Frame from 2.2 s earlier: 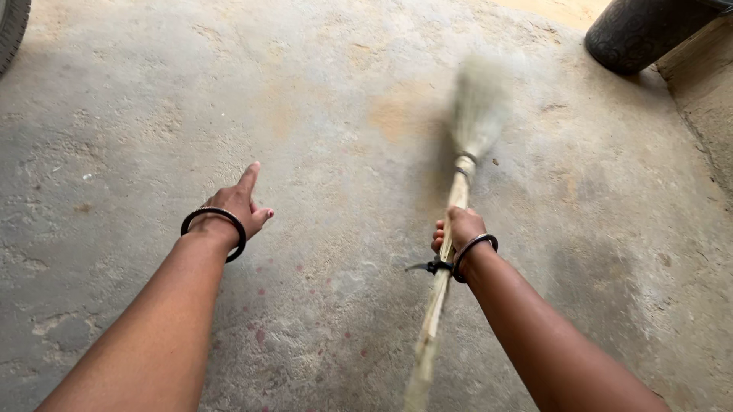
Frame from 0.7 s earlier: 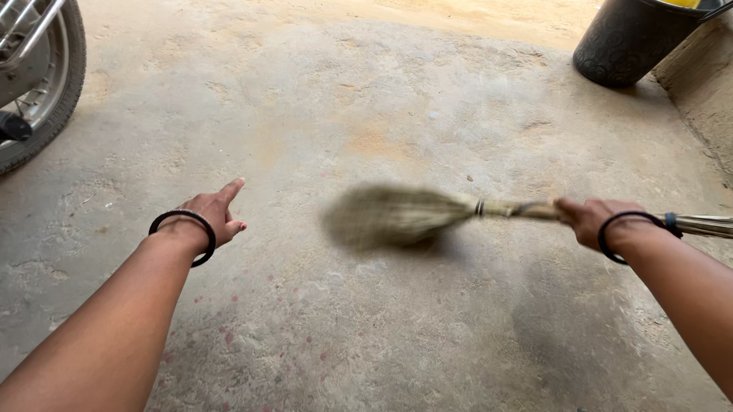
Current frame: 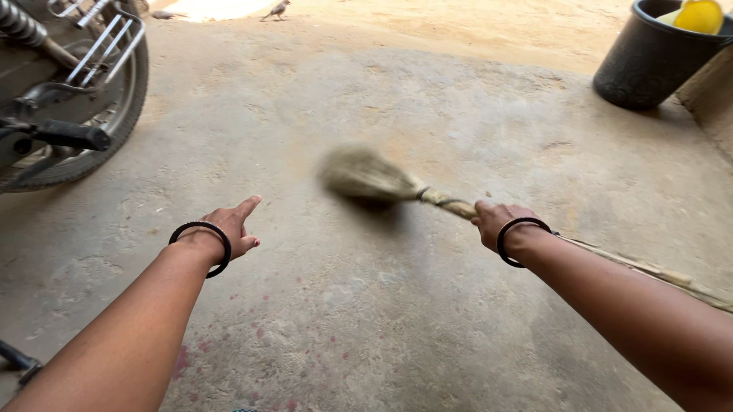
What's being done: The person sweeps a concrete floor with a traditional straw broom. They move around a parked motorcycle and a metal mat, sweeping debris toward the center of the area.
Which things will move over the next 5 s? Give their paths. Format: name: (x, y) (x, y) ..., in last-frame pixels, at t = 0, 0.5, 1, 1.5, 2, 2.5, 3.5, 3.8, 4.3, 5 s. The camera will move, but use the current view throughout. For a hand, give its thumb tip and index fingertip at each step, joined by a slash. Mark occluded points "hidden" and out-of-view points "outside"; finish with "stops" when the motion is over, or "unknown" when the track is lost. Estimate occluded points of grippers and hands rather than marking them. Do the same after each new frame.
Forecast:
straw broom: (444, 203) (333, 251) (230, 299) (181, 257) (140, 252) (35, 283) (61, 270) (205, 205) (253, 232) (419, 221)
left hand: (252, 245)/(254, 200) (175, 260)/(170, 207) (142, 268)/(135, 212) (81, 284)/(68, 231) (53, 299)/(39, 248) (5, 294)/outside (4, 311)/outside (66, 298)/(58, 265) (197, 245)/(191, 215) (297, 230)/(304, 201)
right hand: (472, 222)/(479, 222) (394, 271)/(377, 248) (290, 320)/(274, 294) (239, 305)/(232, 268) (182, 300)/(182, 269) (103, 311)/(83, 283) (133, 289)/(111, 269) (237, 235)/(237, 216) (312, 244)/(294, 224) (477, 250)/(460, 230)

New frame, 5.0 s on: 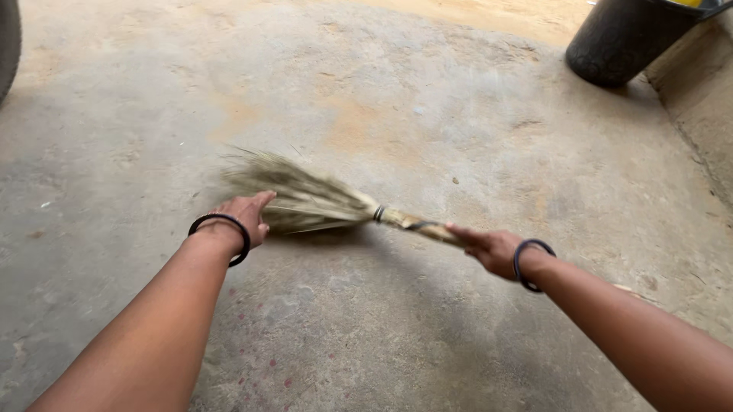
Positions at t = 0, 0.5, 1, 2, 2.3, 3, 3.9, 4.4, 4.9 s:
straw broom: (400, 220) (491, 277) (498, 224) (503, 205) (608, 296) (677, 337) (659, 263) (694, 313) (660, 284)
left hand: (260, 229)/(268, 194) (277, 236)/(288, 203) (311, 230)/(321, 195) (315, 232)/(325, 190) (345, 237)/(356, 197) (373, 255)/(385, 218) (354, 255)/(364, 216) (351, 260)/(361, 221) (373, 263)/(384, 224)
right hand: (462, 253)/(444, 230) (567, 301)/(549, 279) (574, 260)/(567, 254) (500, 231)/(487, 237) (553, 270)/(533, 268) (631, 288)/(611, 281) (654, 276)/(649, 275) (660, 285)/(633, 267) (622, 273)/(611, 275)

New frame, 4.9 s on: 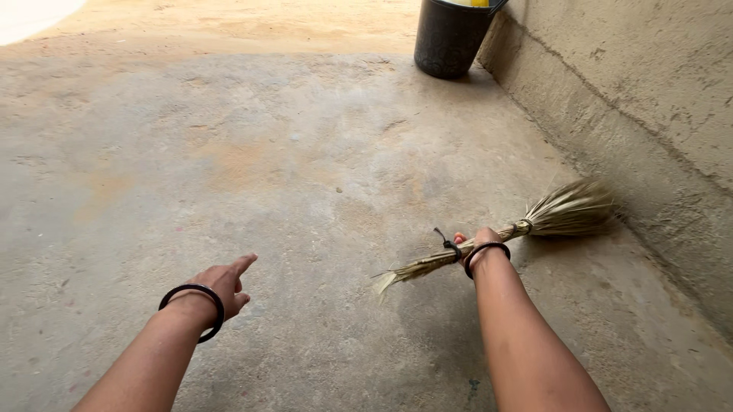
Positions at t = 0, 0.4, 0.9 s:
straw broom: (507, 233) (365, 213) (336, 216)
left hand: (244, 297)/(251, 257) (221, 291)/(224, 250) (196, 292)/(199, 247)
right hand: (479, 234)/(475, 238) (371, 238)/(368, 243) (344, 255)/(341, 258)

